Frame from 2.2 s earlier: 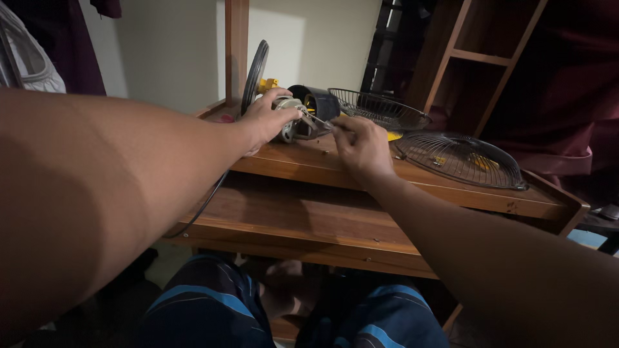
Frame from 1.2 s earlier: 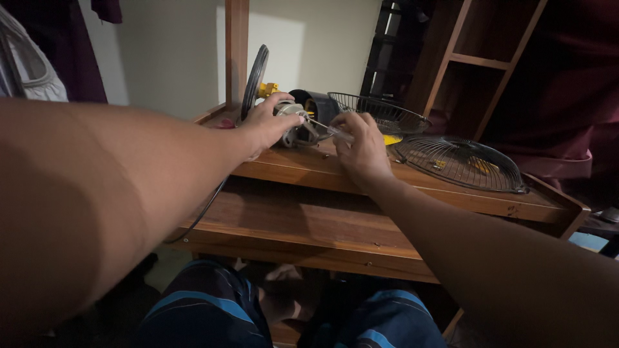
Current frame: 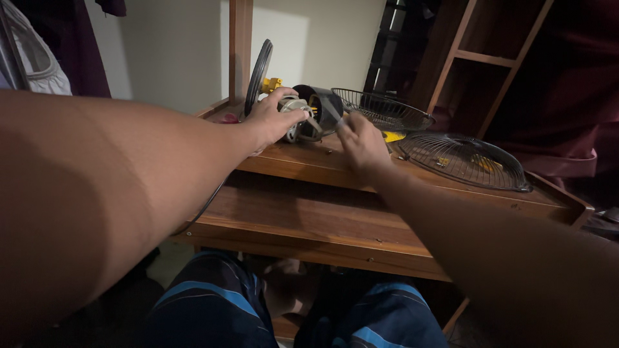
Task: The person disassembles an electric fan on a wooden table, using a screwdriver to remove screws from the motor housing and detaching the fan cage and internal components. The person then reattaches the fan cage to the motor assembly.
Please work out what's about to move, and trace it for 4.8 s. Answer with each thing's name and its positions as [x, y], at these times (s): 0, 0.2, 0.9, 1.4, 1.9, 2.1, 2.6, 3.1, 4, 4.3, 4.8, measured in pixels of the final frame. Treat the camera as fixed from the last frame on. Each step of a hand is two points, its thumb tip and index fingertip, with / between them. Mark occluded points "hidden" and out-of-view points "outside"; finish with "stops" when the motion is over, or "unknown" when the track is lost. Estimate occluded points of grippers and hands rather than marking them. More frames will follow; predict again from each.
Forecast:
left hand: [307, 117]/[298, 97] [306, 115]/[297, 96] [311, 117]/[299, 95] [310, 118]/[294, 91] [295, 126]/[274, 93] [301, 114]/[269, 94] [309, 112]/[284, 88] [304, 98]/[277, 96] [306, 105]/[285, 91] [298, 118]/[284, 90] [302, 118]/[282, 88]
right hand: [337, 124]/[344, 137] [322, 124]/[329, 124] [309, 135]/[305, 120] [336, 118]/[341, 114] [350, 141]/[351, 133] [350, 136]/[353, 129] [323, 135]/[320, 111] [337, 131]/[336, 125] [333, 134]/[324, 127] [332, 135]/[326, 121] [331, 140]/[330, 131]

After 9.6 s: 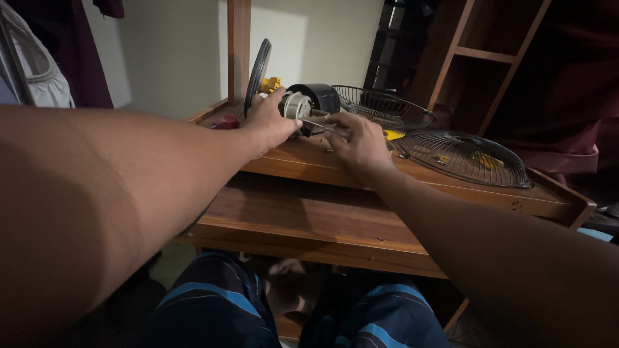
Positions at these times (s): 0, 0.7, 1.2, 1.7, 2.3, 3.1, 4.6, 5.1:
right hand: [327, 133]/[329, 127] [333, 133]/[330, 123] [333, 132]/[334, 126] [334, 129]/[332, 130] [332, 129]/[335, 131] [338, 131]/[339, 141] [332, 133]/[338, 128] [338, 136]/[337, 133]

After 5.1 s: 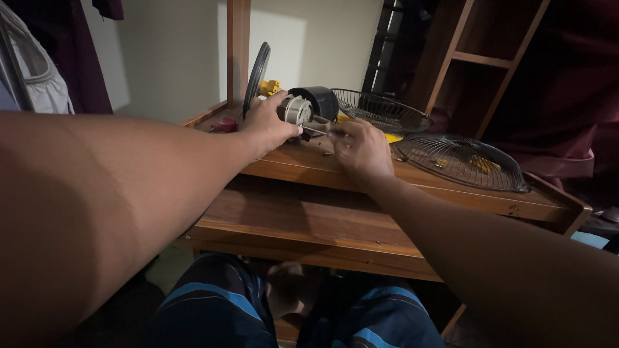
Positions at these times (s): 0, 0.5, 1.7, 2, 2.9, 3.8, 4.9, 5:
small metal motor bracket: [318, 125] [317, 125] [319, 126] [320, 126] hidden [326, 135] [323, 143] [323, 143]
right hand: [337, 139]/[335, 135] [334, 131]/[335, 134] [336, 140]/[337, 138] [333, 140]/[338, 132] [310, 127]/[304, 123] [337, 147]/[345, 143] [333, 145]/[340, 154] [334, 143]/[340, 132]

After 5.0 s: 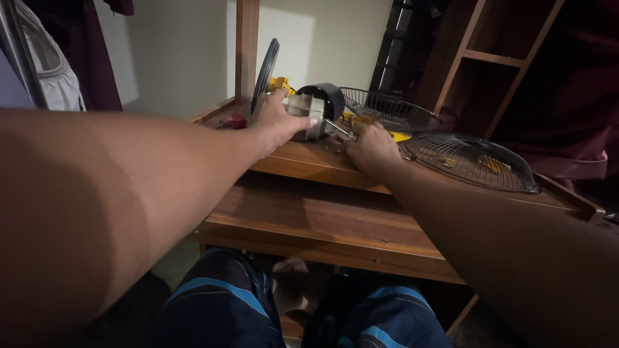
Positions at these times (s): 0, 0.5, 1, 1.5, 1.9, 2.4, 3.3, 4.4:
black vented motor cover: [325, 102] [325, 102] [320, 100] [312, 96] [307, 96] [305, 90] [307, 93] [319, 100]
left hand: [316, 121]/[288, 89] [286, 101]/[284, 111] [291, 90]/[276, 81] [332, 150]/[311, 113] [330, 145]/[309, 106] [322, 138]/[296, 91] [327, 148]/[305, 98] [294, 124]/[288, 113]
right hand: [344, 142]/[350, 131] [320, 121]/[331, 122] [325, 110]/[331, 132] [344, 102]/[337, 121] [342, 102]/[341, 117] [310, 118]/[325, 108] [330, 130]/[334, 115] [324, 117]/[342, 112]

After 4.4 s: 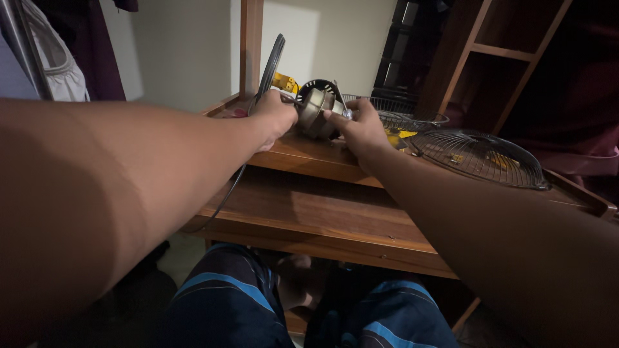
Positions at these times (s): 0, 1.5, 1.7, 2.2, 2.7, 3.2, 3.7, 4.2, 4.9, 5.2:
left hand: [295, 118]/[289, 107] [318, 114]/[292, 89] [312, 116]/[290, 81] stops
right hand: [324, 110]/[344, 105] [332, 113]/[330, 101] [335, 110]/[331, 103] [332, 110]/[326, 105] [331, 114]/[329, 107] [330, 112]/[332, 108] [333, 111]/[334, 128] [334, 110]/[334, 132] [332, 111]/[332, 130] [330, 116]/[332, 107]

